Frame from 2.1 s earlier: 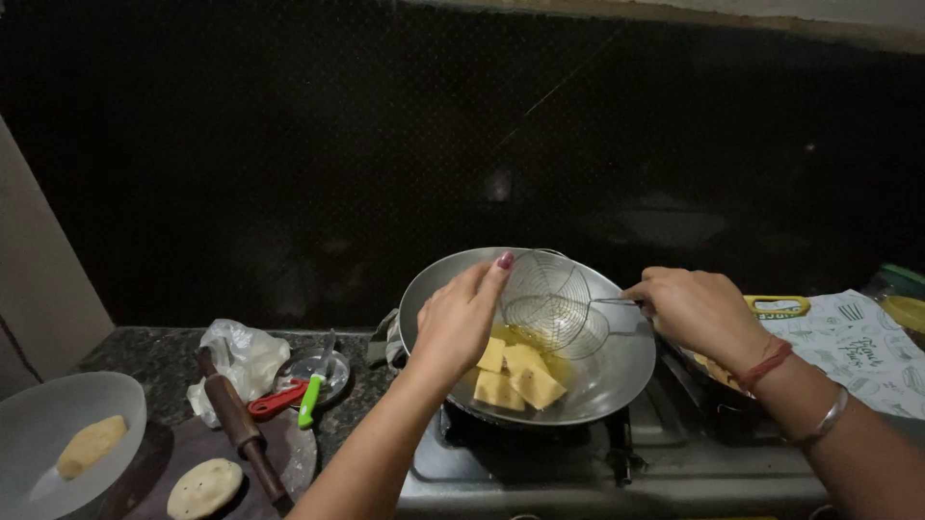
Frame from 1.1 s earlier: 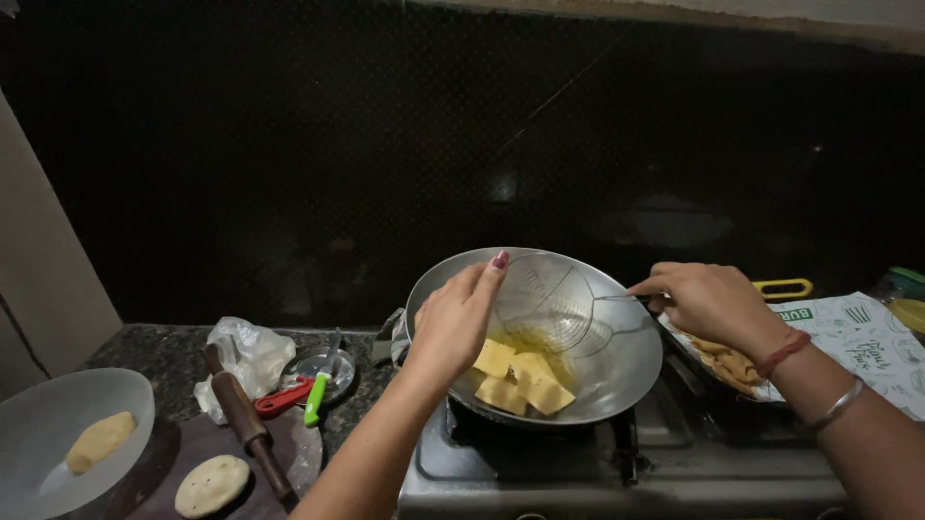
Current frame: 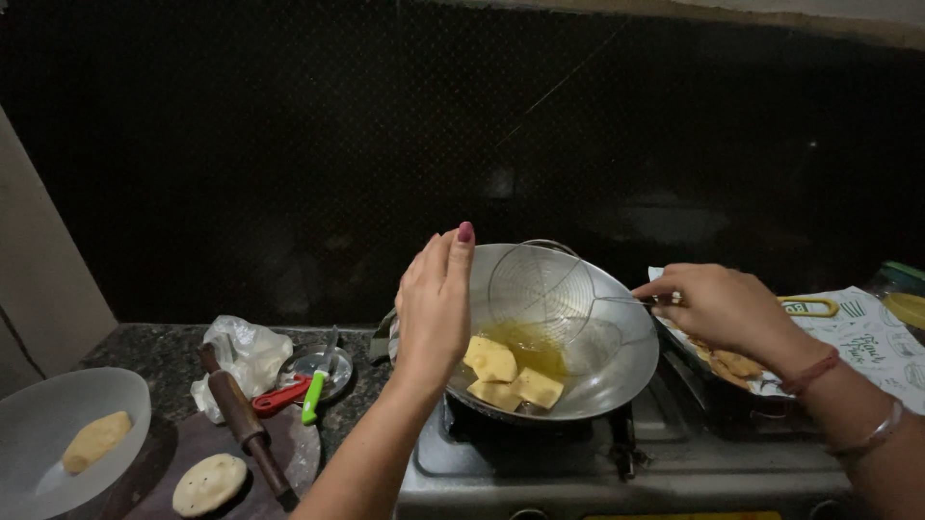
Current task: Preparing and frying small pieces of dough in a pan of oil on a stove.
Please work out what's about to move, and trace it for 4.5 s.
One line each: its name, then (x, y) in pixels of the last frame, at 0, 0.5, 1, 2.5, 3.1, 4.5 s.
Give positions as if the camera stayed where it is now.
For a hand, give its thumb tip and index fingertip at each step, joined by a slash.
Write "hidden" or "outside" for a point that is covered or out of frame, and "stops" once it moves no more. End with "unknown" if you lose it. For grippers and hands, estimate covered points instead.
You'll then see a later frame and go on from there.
wire skimmer with yellow handle: (569, 298) (563, 311) (567, 306) (545, 323) (543, 319) (567, 320)
yellow dough square: (488, 357) (488, 357) (488, 357) (479, 340) (487, 327) (487, 345)
yellow dough square: hidden hidden hidden (499, 373) (507, 352) (523, 338)
yellow dough square: (496, 393) (496, 393) (496, 393) (496, 393) (477, 350) (492, 387)
left hand: (462, 230)/(465, 240) (459, 232)/(465, 248) (459, 230)/(471, 256) (450, 228)/(447, 233) (459, 235)/(454, 240) (453, 239)/(446, 243)
right hand: (649, 312)/(639, 305) (645, 327)/(627, 316) (648, 327)/(642, 315) (632, 332)/(623, 320) (630, 324)/(620, 316) (670, 349)/(669, 340)

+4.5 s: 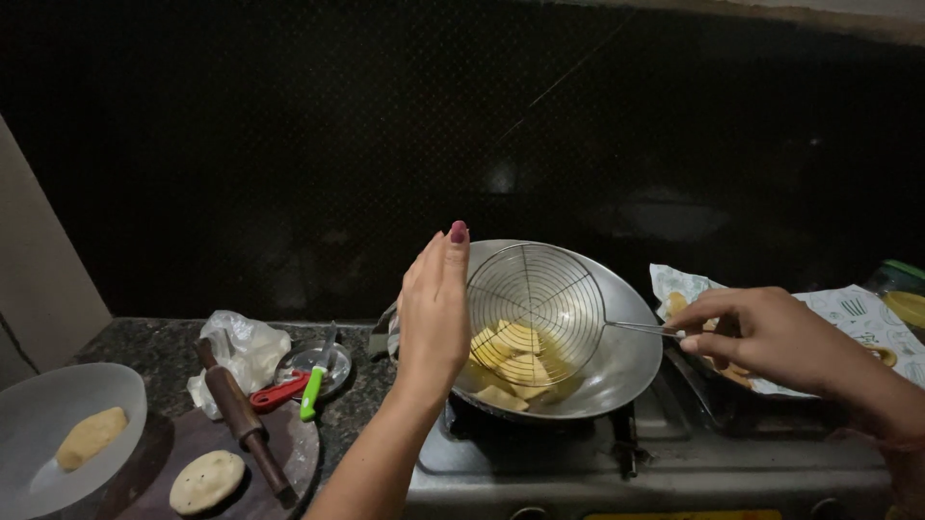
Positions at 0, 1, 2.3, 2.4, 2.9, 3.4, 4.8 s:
wire skimmer with yellow handle: (571, 316) (579, 328) (574, 323) (574, 319) (581, 328) (590, 322) (574, 331)
yellow dough square: (499, 397) (499, 397) (499, 397) (499, 397) (499, 397) (518, 368) (503, 372)
left hand: (459, 234)/(451, 238) (456, 239)/(451, 243) (418, 233)/(439, 229) (417, 231)/(440, 228) (422, 235)/(440, 231) stops
right hand: (676, 347)/(674, 337) (682, 345)/(679, 337) (689, 349)/(680, 341) (688, 348)/(685, 342) (700, 341)/(693, 339) (710, 334)/(706, 333) (675, 349)/(669, 340)

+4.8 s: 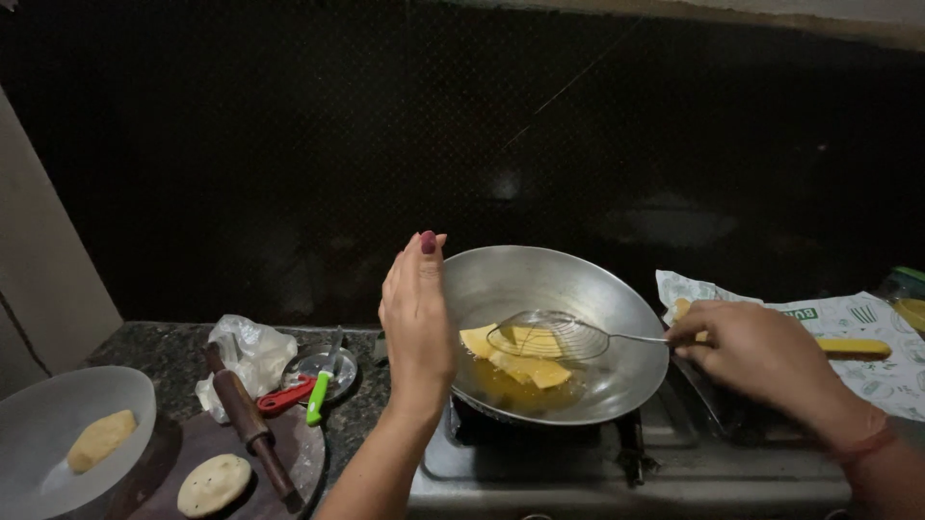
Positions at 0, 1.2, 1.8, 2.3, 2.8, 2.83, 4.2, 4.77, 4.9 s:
wire skimmer with yellow handle: (578, 337) (577, 337) (580, 315) (706, 230) (749, 323) (747, 323) hidden hidden hidden
white speckled dough patty: (214, 484) (214, 484) (214, 484) (214, 484) (214, 484) (214, 484) (214, 484) (278, 432) (265, 438)
left hand: (424, 243)/(442, 242) (424, 250)/(439, 249) (428, 251)/(445, 248) (456, 251)/(482, 266) (467, 259)/(488, 273) (467, 259)/(488, 275) (322, 291)/(299, 275) (289, 423)/(294, 405) (282, 441)/(282, 415)
right hand: (681, 356)/(674, 347) (677, 354)/(674, 347) (682, 351)/(676, 338) (792, 319)/(797, 311) (854, 387)/(843, 376) (852, 389)/(843, 377) (513, 273)/(517, 226) (291, 467)/(296, 419) (281, 470)/(289, 427)

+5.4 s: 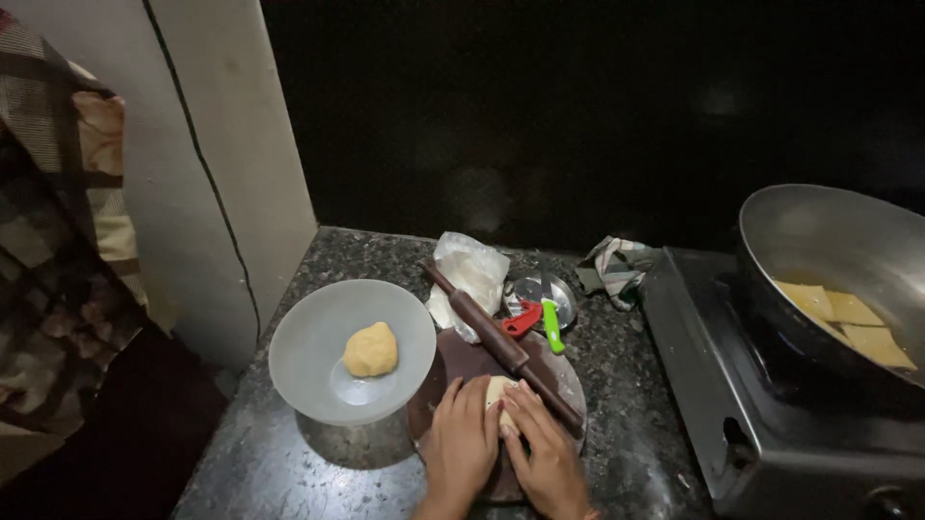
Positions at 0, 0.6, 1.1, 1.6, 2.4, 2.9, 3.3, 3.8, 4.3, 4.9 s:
white speckled dough patty: (502, 403) (501, 415) (501, 418) stops
left hand: (495, 404)/(483, 378) (488, 397)/(485, 385) (489, 394)/(487, 390) (502, 393)/(496, 392) (498, 389)/(497, 393) (474, 380)/(484, 373) (475, 379)/(482, 369) (478, 379)/(483, 375) (481, 381)/(485, 380) (481, 382)/(484, 390)
right hand: (506, 425)/(506, 396) (505, 436)/(505, 416) (509, 441)/(508, 427) (515, 440)/(519, 413) (519, 442)/(515, 409) (512, 421)/(516, 393) (509, 444)/(498, 416) (504, 444)/(497, 423) (504, 428)/(512, 404) (508, 439)/(503, 416)

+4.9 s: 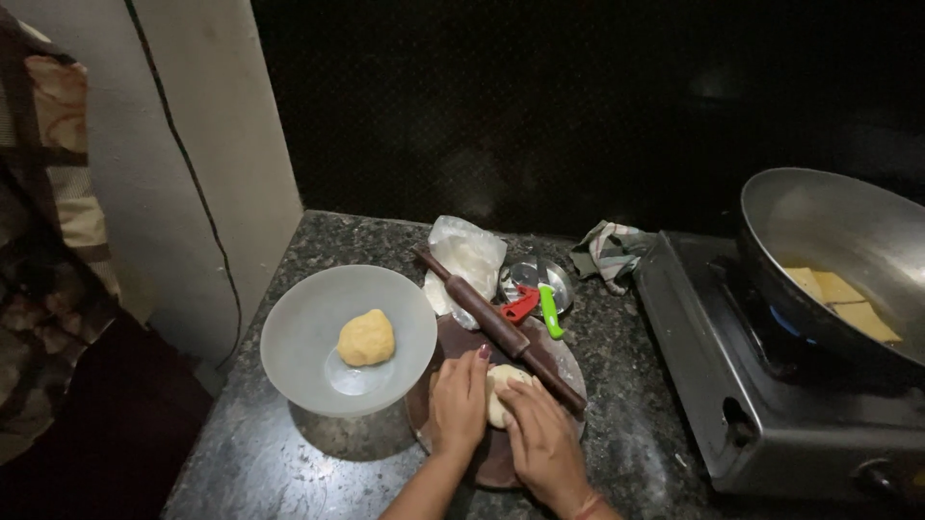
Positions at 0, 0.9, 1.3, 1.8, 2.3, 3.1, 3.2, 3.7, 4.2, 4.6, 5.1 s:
left hand: (480, 355)/(483, 364) (486, 358)/(484, 362) (485, 360)/(486, 366) (487, 357)/(491, 369) (489, 356)/(492, 359) (489, 357)/(489, 361) (487, 356)/(488, 360) (486, 365)/(490, 352) (492, 362)/(489, 351) (497, 367)/(494, 362) (497, 368)/(493, 362)
right hand: (509, 411)/(503, 388) (512, 422)/(499, 387) (504, 418)/(501, 380) (492, 431)/(497, 382) (496, 410)/(496, 367) (503, 410)/(511, 384) (504, 411)/(511, 389) (506, 406)/(516, 372) stops

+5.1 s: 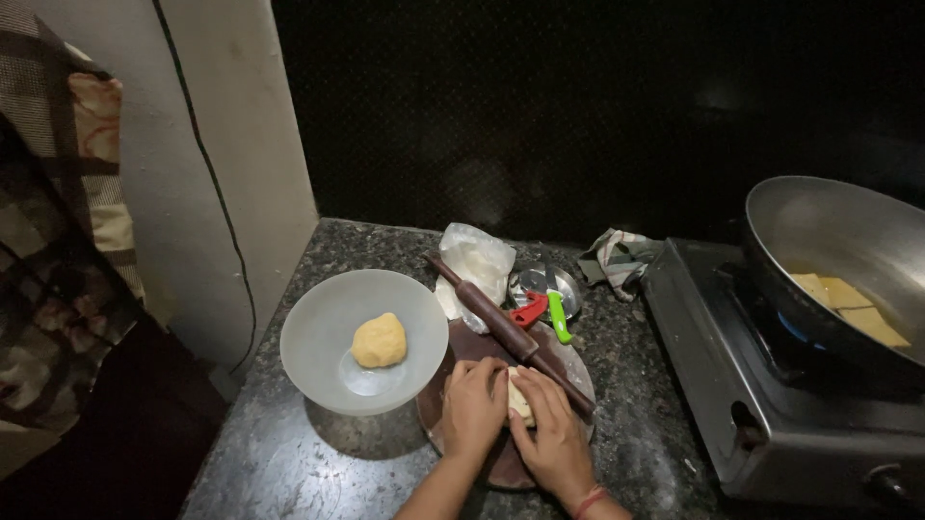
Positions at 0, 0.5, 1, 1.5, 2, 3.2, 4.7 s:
right hand: (512, 412)/(517, 375) (513, 412)/(517, 376) (519, 406)/(522, 373) (521, 406)/(523, 389) (521, 409)/(518, 387) (519, 412)/(519, 395) (520, 414)/(521, 378)

